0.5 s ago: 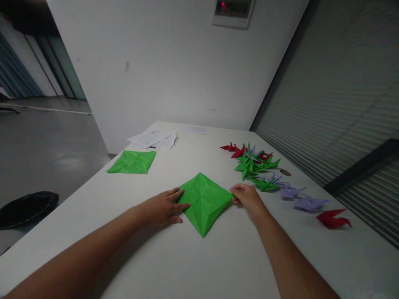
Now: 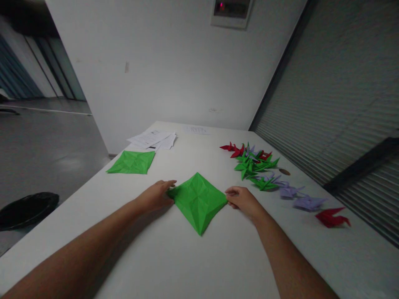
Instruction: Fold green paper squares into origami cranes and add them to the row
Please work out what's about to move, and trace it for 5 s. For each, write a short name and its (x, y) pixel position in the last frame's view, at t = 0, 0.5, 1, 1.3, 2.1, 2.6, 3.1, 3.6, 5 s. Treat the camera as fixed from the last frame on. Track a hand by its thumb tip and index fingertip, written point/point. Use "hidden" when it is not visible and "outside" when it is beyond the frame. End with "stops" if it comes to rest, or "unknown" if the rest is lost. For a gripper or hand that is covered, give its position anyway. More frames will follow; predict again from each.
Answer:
creased green paper square: (198, 199) (199, 199) (198, 198) (198, 198) (199, 199) (199, 202) (201, 208) (200, 207) (198, 211)
left hand: (171, 200)/(177, 182) (172, 201)/(178, 184) (173, 200)/(178, 186) (174, 201)/(179, 186) (184, 215)/(189, 205) (188, 226)/(195, 209) (189, 239)/(201, 214) (187, 239)/(198, 218) (188, 225)/(191, 220)
right hand: (225, 197)/(225, 193) (219, 207)/(216, 189) (219, 208)/(216, 189) (219, 208)/(216, 190) (217, 199)/(218, 188) (219, 193)/(220, 188) (226, 184)/(221, 185) (222, 190)/(206, 200) (205, 228)/(197, 210)

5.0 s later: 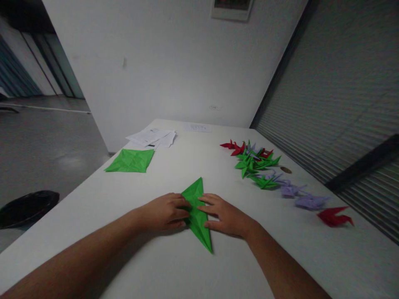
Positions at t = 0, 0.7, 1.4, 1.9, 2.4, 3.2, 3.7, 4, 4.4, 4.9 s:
creased green paper square: (196, 211) (194, 209) (194, 205) (195, 204) (194, 204) (192, 203) (192, 206) (192, 206) (194, 207) (203, 207)
right hand: (204, 228)/(196, 209) (204, 230)/(197, 212) (206, 217)/(201, 203) (210, 206)/(209, 191) (211, 205)/(210, 189) (207, 217)/(201, 199) (206, 221)/(199, 204) (206, 221)/(199, 202) (216, 190)/(211, 186) (229, 179)/(225, 181)

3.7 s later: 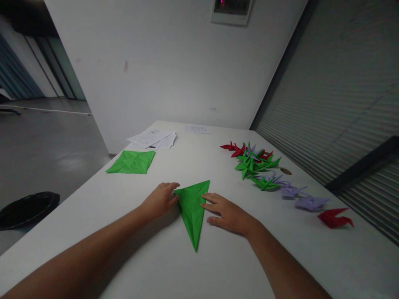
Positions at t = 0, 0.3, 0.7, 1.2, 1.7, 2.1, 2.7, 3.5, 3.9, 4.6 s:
creased green paper square: (193, 208) (193, 208) (195, 209) (204, 208) (203, 208) (201, 208) stops
left hand: (177, 196)/(180, 187) (177, 193)/(179, 187) (176, 204)/(186, 196) (186, 223)/(196, 216) (185, 219)/(192, 210) (179, 215)/(183, 183) (179, 216)/(185, 185) (181, 216)/(187, 190) (181, 219)/(194, 203) (184, 228)/(196, 205)
right hand: (207, 223)/(200, 205) (207, 222)/(200, 203) (217, 191)/(211, 188) (230, 181)/(226, 183) (225, 196)/(225, 190) (217, 227)/(211, 188) (215, 227)/(210, 188) (214, 230)/(207, 190) (213, 232)/(203, 202) (212, 233)/(202, 205)

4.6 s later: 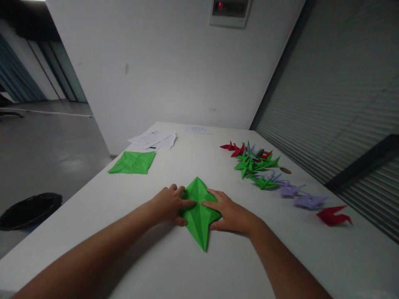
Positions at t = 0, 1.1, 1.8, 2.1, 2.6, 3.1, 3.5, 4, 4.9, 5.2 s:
left hand: (185, 226)/(196, 204) (177, 216)/(187, 192) (177, 216)/(183, 187) (178, 216)/(184, 187) (179, 217)/(186, 186) (179, 216)/(187, 186) (181, 214)/(188, 186) (181, 215)/(189, 194) (174, 208)/(180, 182) (174, 204)/(180, 183)
right hand: (212, 231)/(201, 203) (220, 227)/(211, 190) (219, 222)/(215, 186) (217, 224)/(213, 186) (216, 227)/(211, 186) (215, 227)/(211, 186) (214, 226)/(211, 186) (217, 227)/(209, 191) (223, 215)/(220, 181) (222, 210)/(222, 179)

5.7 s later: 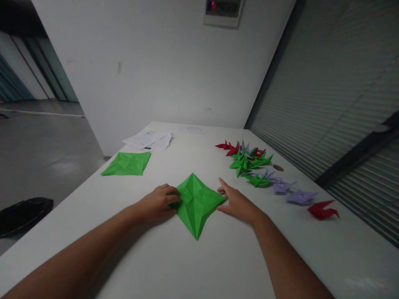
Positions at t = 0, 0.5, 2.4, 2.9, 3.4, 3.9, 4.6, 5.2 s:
creased green paper square: (195, 202) (196, 201) (195, 199) (193, 202) (194, 193) (195, 188) (191, 206) (190, 204)
left hand: (174, 210)/(181, 201) (174, 214)/(182, 206) (192, 233)/(195, 215) (177, 204)/(179, 189) (175, 189)/(169, 174) (171, 189)/(170, 188) (167, 204)/(176, 207) (167, 204)/(172, 210)
right hand: (218, 207)/(218, 178) (222, 195)/(216, 183) unknown

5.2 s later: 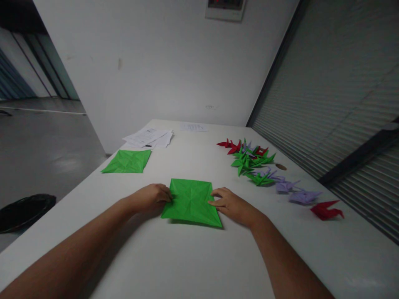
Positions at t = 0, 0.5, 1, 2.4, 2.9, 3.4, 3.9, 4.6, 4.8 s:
creased green paper square: (191, 202) (191, 194) (192, 191) (193, 195) (191, 193) (193, 194) stops
left hand: (168, 202)/(173, 207) (167, 203)/(169, 206) (170, 196)/(170, 196) (171, 197)/(178, 199) (174, 200)/(178, 200) (173, 200)/(181, 196) (174, 200)/(179, 193) (172, 200)/(177, 185) (172, 200)/(178, 184)
right hand: (214, 207)/(207, 206) (216, 202)/(209, 203) (214, 197)/(214, 202) (217, 200)/(214, 198) (190, 219)/(187, 199) (194, 217)/(194, 193) (202, 208)/(204, 188) (209, 204)/(209, 183) (209, 205)/(208, 182)

